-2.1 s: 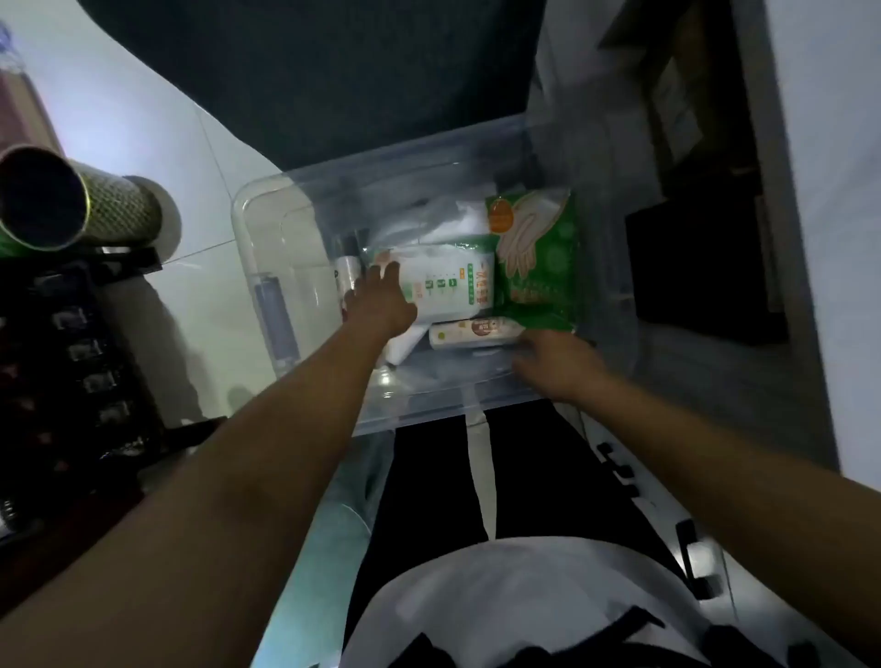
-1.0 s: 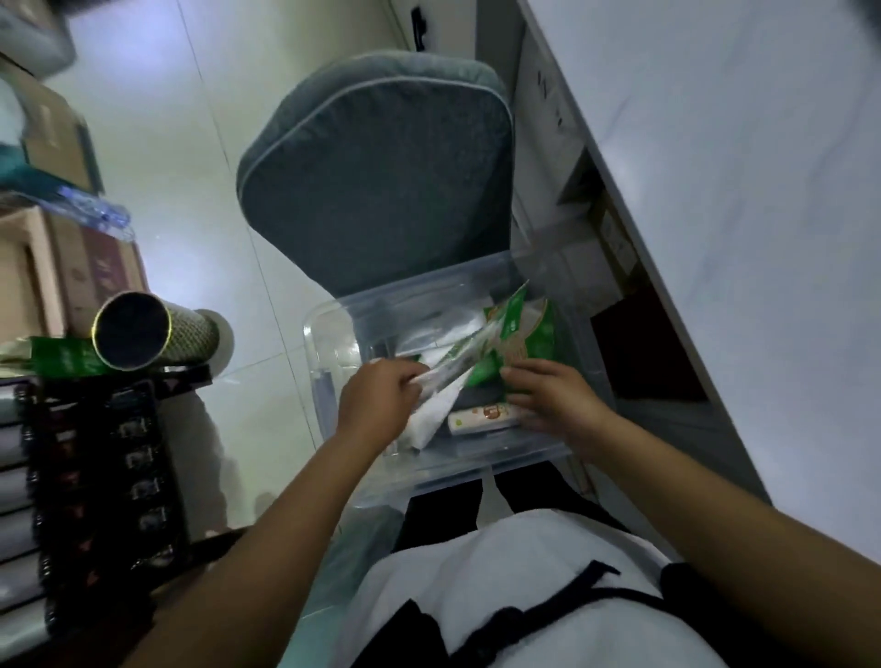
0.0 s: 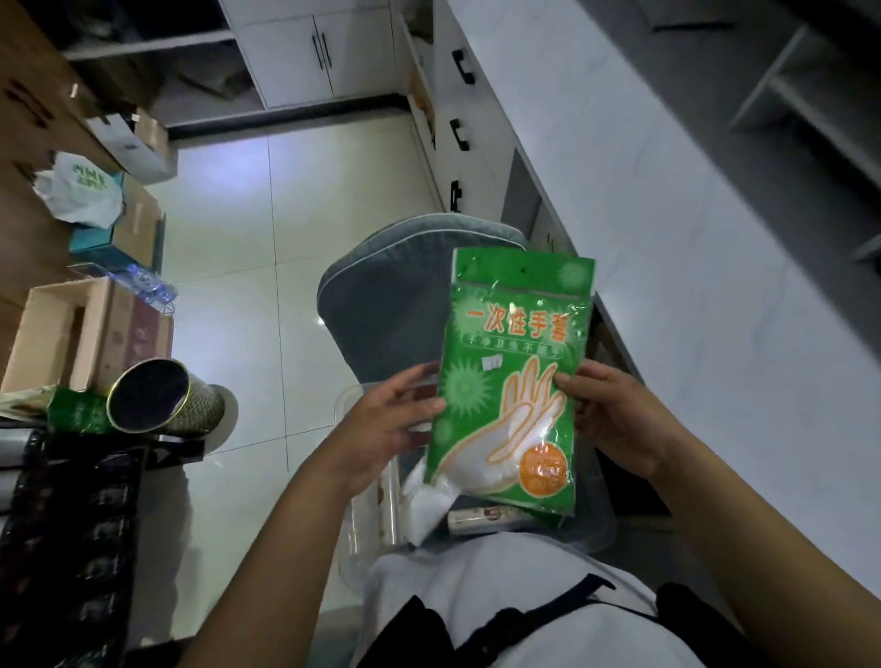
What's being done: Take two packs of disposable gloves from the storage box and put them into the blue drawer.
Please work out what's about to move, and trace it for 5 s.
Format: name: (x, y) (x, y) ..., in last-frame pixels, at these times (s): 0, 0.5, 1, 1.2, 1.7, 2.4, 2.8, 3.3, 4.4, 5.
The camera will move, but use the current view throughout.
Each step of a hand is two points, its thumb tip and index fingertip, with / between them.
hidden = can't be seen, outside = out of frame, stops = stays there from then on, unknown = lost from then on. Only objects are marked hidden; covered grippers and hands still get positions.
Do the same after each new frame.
green pack of disposable gloves: (509, 380) (539, 426) (573, 537) (572, 551) (590, 551) (755, 545) outside outside (878, 557) outside
green pack of disposable gloves: (534, 434) (534, 434) (534, 434) (535, 441) (530, 450) (536, 457) outside outside hidden hidden
left hand: (447, 408)/(449, 373) (485, 455)/(485, 421) (475, 480)/(478, 470) (511, 448)/(507, 437) (510, 435)/(518, 427) (494, 413)/(512, 404) (732, 439)/(742, 420) (729, 620)/(735, 614) (801, 541)/(814, 512) outside
right hand: (551, 386)/(534, 373) (576, 440)/(573, 432) (580, 545)/(581, 537) (587, 562)/(588, 550) (603, 565)/(607, 562) (784, 581)/(798, 571) outside outside outside outside

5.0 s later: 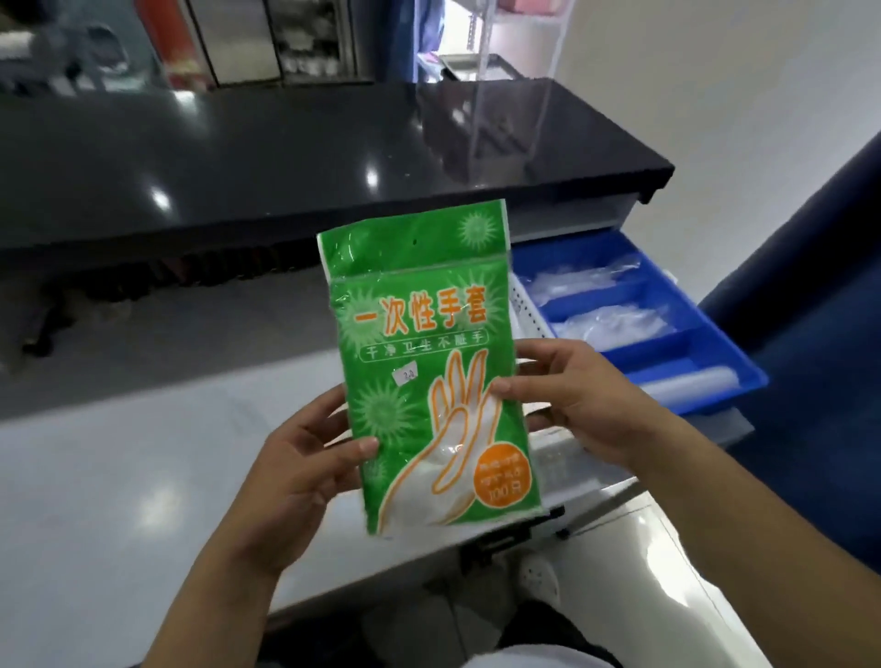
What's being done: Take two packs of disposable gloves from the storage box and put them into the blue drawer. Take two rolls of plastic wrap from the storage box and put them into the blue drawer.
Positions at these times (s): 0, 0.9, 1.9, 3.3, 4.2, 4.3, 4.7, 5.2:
green pack of disposable gloves: (429, 369) (722, 194) (603, 259) (594, 229) (632, 236) (632, 236) hidden hidden
left hand: (383, 446)/(386, 377) (596, 310)/(598, 289) (563, 268)/(567, 268) (591, 269)/(564, 244) (595, 445)/(530, 421) (582, 461)/(521, 434) outside outside
right hand: (502, 386)/(485, 359) (744, 194)/(729, 176) (618, 270)/(608, 254) (612, 261)/(604, 238) (614, 408)/(580, 381) (610, 422)/(575, 391) outside outside

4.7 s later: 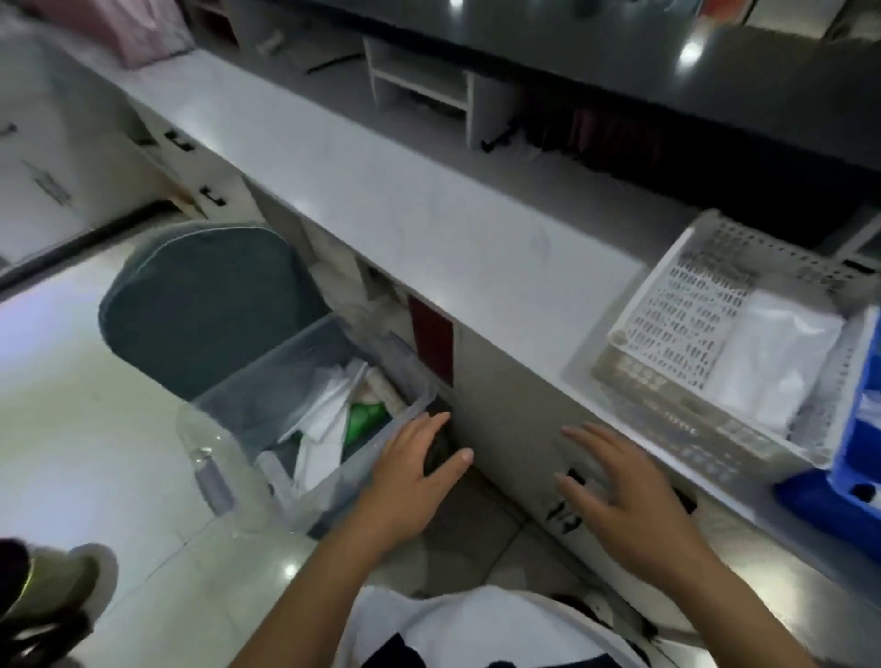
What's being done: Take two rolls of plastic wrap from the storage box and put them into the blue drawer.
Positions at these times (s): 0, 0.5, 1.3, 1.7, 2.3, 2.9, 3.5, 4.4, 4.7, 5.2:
white roll of plastic wrap: hidden (369, 447) (369, 447) (369, 447) (364, 452) (342, 399) (345, 399) (317, 368) (304, 348) (314, 396)
white roll of plastic wrap: (277, 481) (277, 481) (277, 481) (277, 481) (277, 481) (277, 481) (284, 468) (251, 395) (242, 377) (239, 369)
left hand: (464, 448)/(446, 408) (288, 487)/(276, 466) (298, 457)/(289, 469) (302, 478)/(295, 492) (317, 473)/(309, 470) (303, 457)/(293, 469) (299, 471)/(272, 491) (271, 403)/(250, 401) (260, 387)/(233, 380) (240, 404)/(223, 368)
right hand: (550, 473)/(555, 422) (359, 436)/(363, 396) (342, 426)/(345, 419) (374, 432)/(381, 425) (377, 447)/(370, 444) (350, 412)/(346, 393) (339, 407)/(346, 392) (310, 376)/(320, 362) (293, 357)/(308, 340) (305, 404)/(334, 383)

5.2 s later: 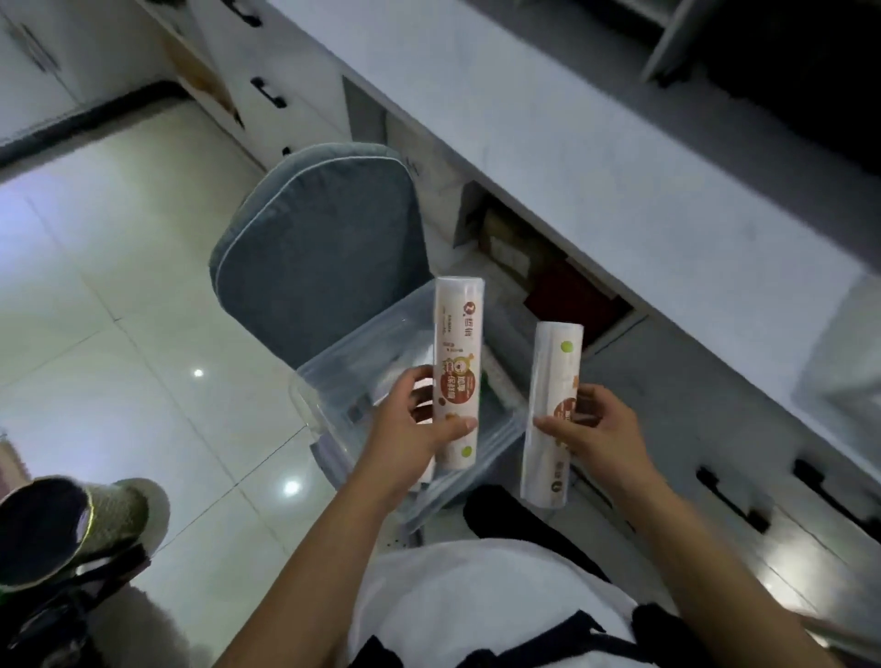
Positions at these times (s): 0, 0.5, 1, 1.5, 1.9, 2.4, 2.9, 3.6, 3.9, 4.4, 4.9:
white roll of plastic wrap: (552, 415) (858, 601) outside outside outside outside outside outside outside hidden hidden
white roll of plastic wrap: (457, 372) (680, 456) outside outside outside outside outside outside outside outside outside
left hand: (473, 422)/(446, 372) (682, 534)/(668, 451) outside outside outside outside outside outside outside outside outside
right hand: (535, 421)/(556, 393) (808, 588)/(857, 565) outside outside outside outside outside outside outside outside outside

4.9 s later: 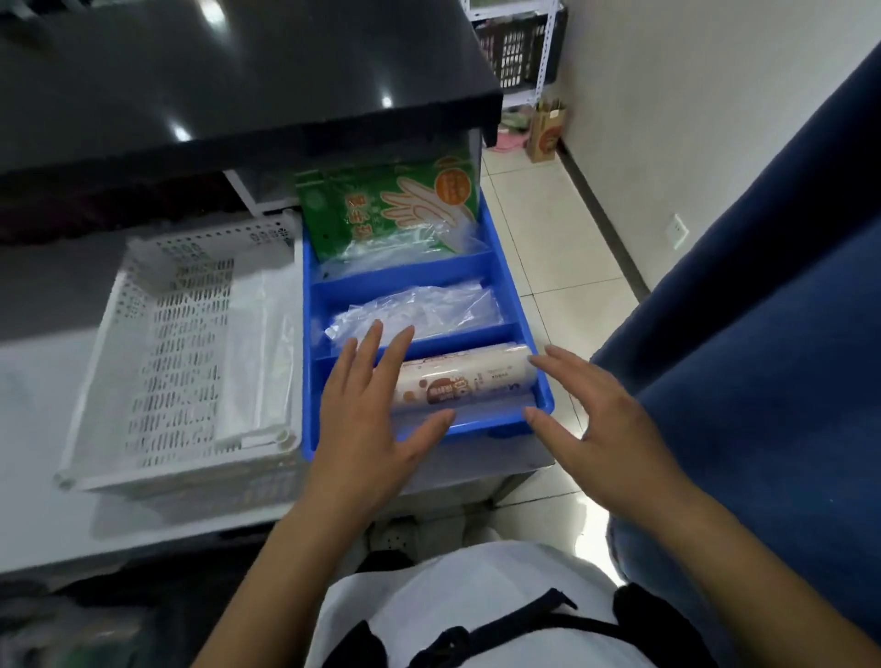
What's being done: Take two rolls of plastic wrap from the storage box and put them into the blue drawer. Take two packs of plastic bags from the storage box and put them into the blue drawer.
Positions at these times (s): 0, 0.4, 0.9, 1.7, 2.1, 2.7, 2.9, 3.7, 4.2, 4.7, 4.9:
left hand: (456, 409)/(411, 321) (363, 535)/(307, 458) outside outside outside outside outside outside outside outside outside
right hand: (527, 413)/(529, 351) (382, 541)/(372, 454) outside/(143, 655) outside outside outside outside outside outside outside outside

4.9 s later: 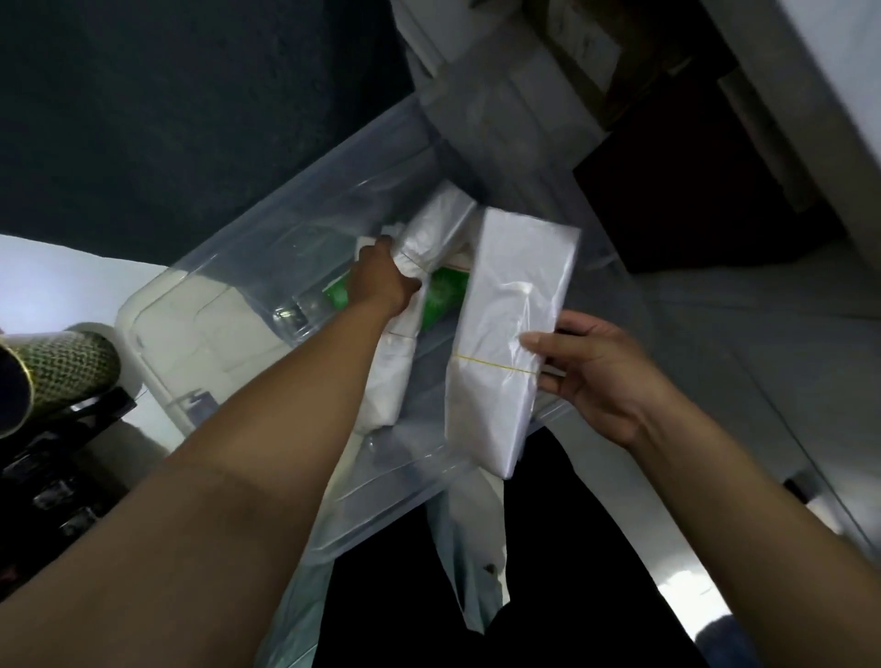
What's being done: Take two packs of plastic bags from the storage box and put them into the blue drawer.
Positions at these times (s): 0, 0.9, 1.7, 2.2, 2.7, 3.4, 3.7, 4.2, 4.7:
banded pack of white plastic bags: (509, 342) (453, 385) outside outside outside hidden hidden hidden outside
banded pack of white plastic bags: (427, 241) (322, 333) hidden hidden hidden hidden hidden hidden hidden
left hand: (424, 284)/(389, 240) (303, 465)/(379, 353) unknown
right hand: (519, 345)/(513, 324) (509, 392)/(494, 328) unknown

